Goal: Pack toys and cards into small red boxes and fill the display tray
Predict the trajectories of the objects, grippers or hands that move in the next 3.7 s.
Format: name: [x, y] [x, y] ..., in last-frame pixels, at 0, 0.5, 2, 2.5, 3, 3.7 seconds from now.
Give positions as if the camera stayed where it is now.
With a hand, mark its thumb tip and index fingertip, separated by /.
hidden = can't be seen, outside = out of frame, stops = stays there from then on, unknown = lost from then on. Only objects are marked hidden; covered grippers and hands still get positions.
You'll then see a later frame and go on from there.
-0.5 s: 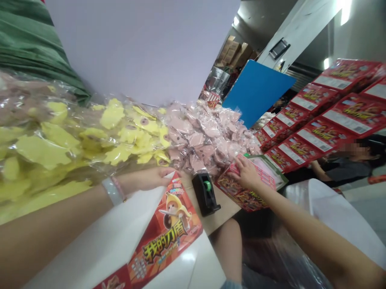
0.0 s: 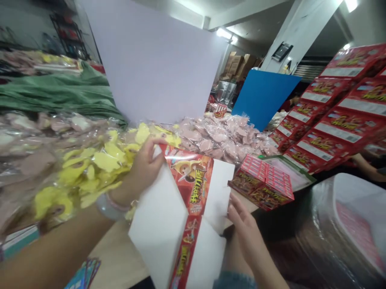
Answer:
red and white folding display tray: [184, 221] outside outside outside outside outside
left hand: [165, 151]/[166, 142] [149, 228]/[151, 201] [219, 286]/outside [261, 281]/[263, 251] outside/[283, 286] outside/[230, 275]
right hand: [236, 201]/[230, 191] [209, 270]/[219, 273] outside/[276, 265] unknown

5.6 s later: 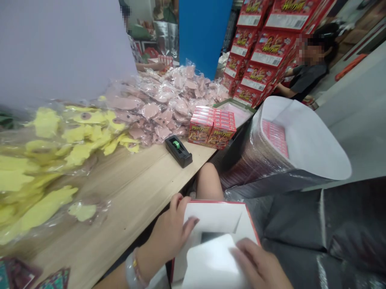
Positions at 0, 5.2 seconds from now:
red and white folding display tray: [216, 245] [205, 105]

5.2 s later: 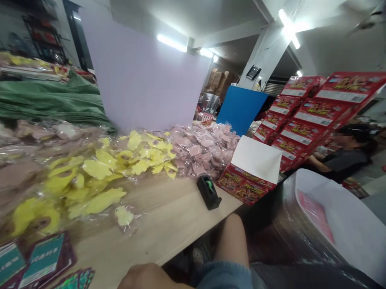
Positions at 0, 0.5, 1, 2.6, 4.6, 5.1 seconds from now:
small red toy box: hidden hidden [179, 253] [201, 260] [180, 202] [180, 202]

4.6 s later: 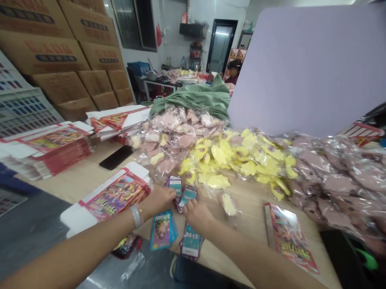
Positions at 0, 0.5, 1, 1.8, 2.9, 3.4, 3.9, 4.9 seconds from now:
small red toy box: [290, 236] [290, 236] [290, 236] [290, 236] [289, 243] outside outside outside
bunch of game cards: [188, 195] [187, 195] [187, 197] [264, 235] outside hidden hidden hidden
left hand: [174, 199]/[175, 200] [172, 197]/[173, 201] [170, 192]/[176, 190] [242, 220]/[245, 220] [304, 274]/[331, 245] outside/[357, 271] outside outside
right hand: [187, 214]/[185, 211] [188, 211]/[185, 209] [190, 196]/[189, 199] [266, 230]/[254, 225] outside outside outside outside

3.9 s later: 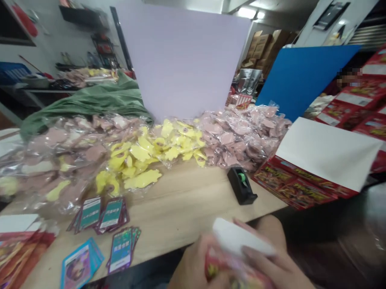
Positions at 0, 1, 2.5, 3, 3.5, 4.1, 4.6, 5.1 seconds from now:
small red toy box: [235, 265] [225, 285] [212, 194] [216, 192] [333, 132] [298, 136] [302, 138] [302, 138]
small red toy box: hidden hidden outside [142, 227] [285, 179] [281, 176] [272, 181] [226, 241]
left hand: [223, 273]/[219, 252] [226, 285]/[231, 254] [194, 201]/[197, 188] unknown
right hand: [242, 250]/[225, 233] [244, 266]/[236, 269] unknown

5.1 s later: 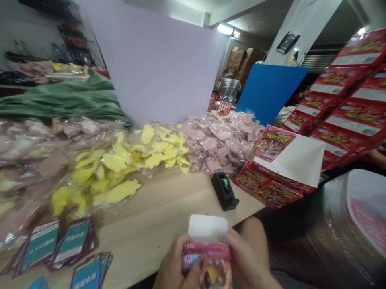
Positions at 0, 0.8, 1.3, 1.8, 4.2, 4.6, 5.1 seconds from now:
small red toy box: [207, 261] outside [203, 214] [208, 205] [153, 217] [153, 217] hidden
bunch of game cards: hidden hidden hidden hidden [65, 242] [22, 255] [44, 163]
right hand: [220, 236]/[203, 225] outside/[185, 284] [230, 194]/[234, 197] [211, 206]/[210, 220] [64, 267]/[72, 266] [48, 235]/[59, 235] [38, 155]/[45, 157]

